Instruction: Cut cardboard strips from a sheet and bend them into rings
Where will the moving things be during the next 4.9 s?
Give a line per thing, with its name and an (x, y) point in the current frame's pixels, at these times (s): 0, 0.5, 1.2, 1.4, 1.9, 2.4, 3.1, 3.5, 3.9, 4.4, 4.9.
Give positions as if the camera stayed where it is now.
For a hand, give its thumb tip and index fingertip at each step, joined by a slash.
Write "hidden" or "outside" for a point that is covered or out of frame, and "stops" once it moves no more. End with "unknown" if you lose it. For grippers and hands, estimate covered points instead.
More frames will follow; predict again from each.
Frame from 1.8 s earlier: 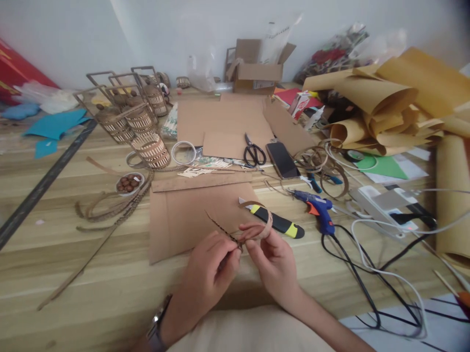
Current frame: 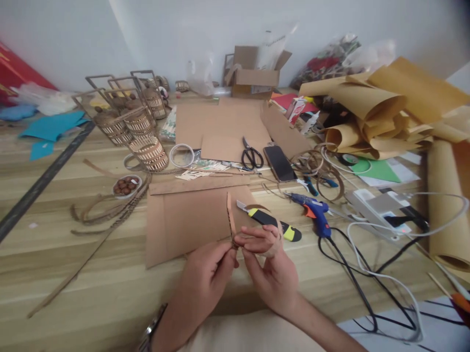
corrugated cardboard strip: (234, 238) (232, 239) (233, 240) (231, 241) (232, 240) (232, 242) (231, 240) (232, 242) (233, 245) (231, 261) (229, 263)
thin curled brown paper strip: (276, 219) (274, 218) (274, 217) (277, 220) (276, 223) (272, 224) (274, 229) (275, 224) (274, 225) (282, 225) (273, 226)
left hand: (233, 250)/(236, 266) (230, 248)/(237, 262) (232, 248)/(237, 264) (234, 248)/(237, 257) (231, 251)/(236, 265) (231, 246)/(238, 256) (232, 245)/(239, 253) (236, 249)/(240, 258) (233, 249)/(239, 263) (235, 241)/(238, 256) (235, 250)/(234, 252)
right hand: (246, 247)/(245, 254) (244, 248)/(242, 254) (245, 246)/(243, 251) (244, 248)/(243, 255) (246, 246)/(240, 250) (240, 247)/(236, 250) (241, 248)/(236, 253) (245, 248)/(241, 253) (244, 248)/(238, 254) (247, 248)/(241, 250) (243, 250)/(236, 254)

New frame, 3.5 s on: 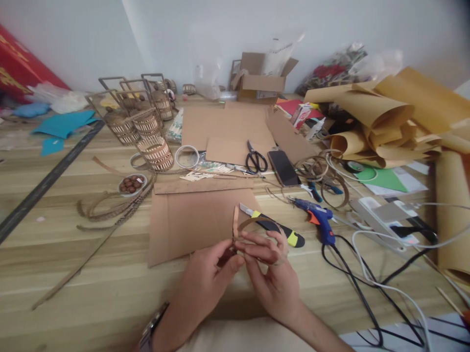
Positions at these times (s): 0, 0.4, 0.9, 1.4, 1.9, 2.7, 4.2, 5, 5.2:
corrugated cardboard strip: (235, 244) (236, 247) (233, 263) (232, 265) (232, 269) (228, 270) (234, 253) (212, 262) (215, 264)
thin curled brown paper strip: (279, 228) (278, 228) (286, 230) (277, 229) (277, 235) (277, 229) (286, 232) (232, 215) (234, 216)
black and yellow utility knife: (275, 228) (275, 228) (275, 228) (275, 228) (275, 228) (275, 228) (275, 228) (273, 228) (281, 251)
left hand: (239, 251)/(242, 261) (236, 251)/(241, 265) (239, 243)/(241, 258) (238, 252)/(237, 254) (237, 258)/(233, 259) (235, 258)/(236, 257) (234, 249)/(234, 268) (225, 228)/(228, 246) (224, 231)/(229, 247)
right hand: (248, 251)/(244, 255) (247, 251)/(241, 256) (250, 251)/(244, 252) (246, 253)/(239, 256) (244, 254)/(238, 257) (245, 248)/(238, 251) (243, 250)/(239, 250) (263, 229)/(257, 214) (264, 247)/(257, 222)

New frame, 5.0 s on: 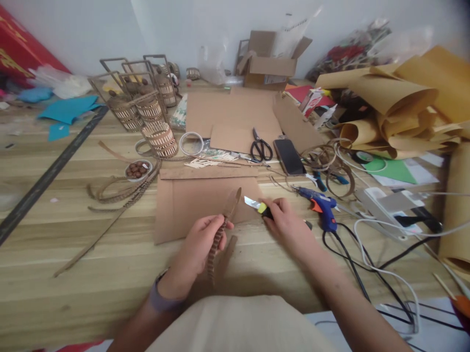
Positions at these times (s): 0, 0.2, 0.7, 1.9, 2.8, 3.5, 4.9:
corrugated cardboard strip: (217, 242) (219, 244) (223, 249) (232, 242) (232, 244) (240, 241) (240, 233)
thin curled brown paper strip: (236, 200) (239, 201) (243, 208) (239, 203) (239, 203) (256, 198) (283, 202)
black and yellow utility knife: (276, 215) (284, 234) (279, 253) (282, 272) (288, 234) stops
left hand: (229, 211)/(232, 229) (229, 215)/(233, 230) (235, 220)/(231, 242) (236, 227)/(237, 245) (236, 227)/(239, 242) (244, 232)/(248, 244) (243, 235)/(248, 236)
right hand: (266, 215)/(261, 201) (267, 231)/(261, 207) (251, 244)/(240, 227) (255, 237)/(239, 227) (246, 234)/(246, 216) (249, 230)/(245, 234) (250, 233)/(245, 235)

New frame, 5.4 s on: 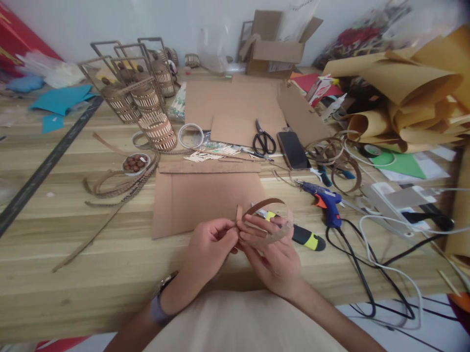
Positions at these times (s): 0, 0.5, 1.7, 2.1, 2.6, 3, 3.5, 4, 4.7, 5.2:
corrugated cardboard strip: (238, 233) (238, 229) (225, 253) (223, 255) (232, 256) (232, 261) stops
thin curled brown paper strip: (283, 205) (279, 198) (280, 202) (280, 200) (275, 192) (289, 198) (279, 197) (274, 193) (273, 191) (270, 192)
left hand: (239, 233)/(245, 241) (242, 234)/(249, 241) (244, 231)/(247, 240) (243, 234)/(242, 236) (243, 231)/(250, 226) (245, 226)/(255, 224) (246, 224)/(254, 220) (242, 228)/(253, 223) (240, 227)/(250, 227) (236, 228)/(246, 230)
right hand: (245, 237)/(238, 239) (253, 228)/(247, 230) (244, 235)/(239, 239) (243, 234)/(238, 238) (247, 231)/(243, 232) (251, 233)/(240, 227) (250, 230)/(243, 226) (252, 230)/(245, 230) (255, 230)/(246, 227) (257, 231)/(248, 229)

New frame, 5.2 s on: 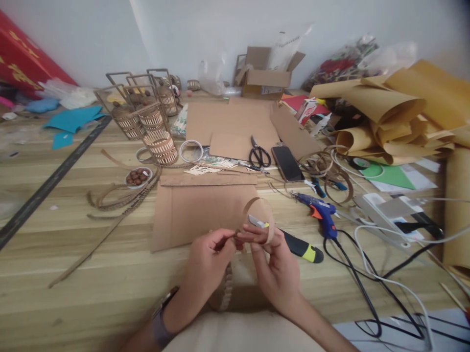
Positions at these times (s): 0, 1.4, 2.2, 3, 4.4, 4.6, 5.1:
corrugated cardboard strip: (229, 274) (231, 272) (229, 273) (200, 264) (145, 211) (132, 198) (132, 198)
thin curled brown paper strip: (264, 202) (262, 200) (257, 199) (316, 183) hidden hidden hidden
black and yellow utility knife: (292, 243) (292, 243) (292, 243) (292, 243) (277, 238) (278, 235) (263, 265)
left hand: (234, 239)/(243, 241) (239, 232)/(241, 239) (236, 237)/(241, 240) (219, 221)/(215, 221) (137, 226)/(136, 244) (126, 206)/(121, 201) (181, 220)/(178, 208)
right hand: (253, 241)/(245, 239) (253, 236)/(250, 236) (254, 233)/(250, 233) (304, 212)/(307, 218) (271, 224)/(264, 213) (271, 237)/(266, 220) (262, 272)/(248, 259)

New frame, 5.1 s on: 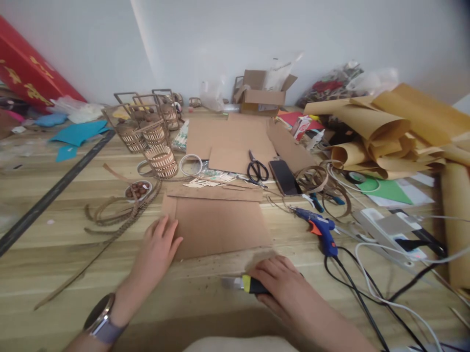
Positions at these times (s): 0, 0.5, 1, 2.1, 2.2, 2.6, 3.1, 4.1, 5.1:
long narrow cardboard piece: (214, 194) (226, 195) (225, 210) (223, 241) (227, 239) (229, 242) (227, 239) (221, 240) (219, 245)
left hand: (179, 235)/(175, 223) (190, 206)/(195, 194) (189, 218)/(197, 208) (181, 259)/(187, 247) (182, 260)/(188, 247) (178, 261)/(188, 247) (180, 257)/(191, 248) (173, 252)/(191, 247) (197, 253)/(231, 240)
right hand: (261, 294)/(246, 279) (257, 208)/(252, 199) (264, 219)/(256, 216) (273, 235)/(264, 235) stops

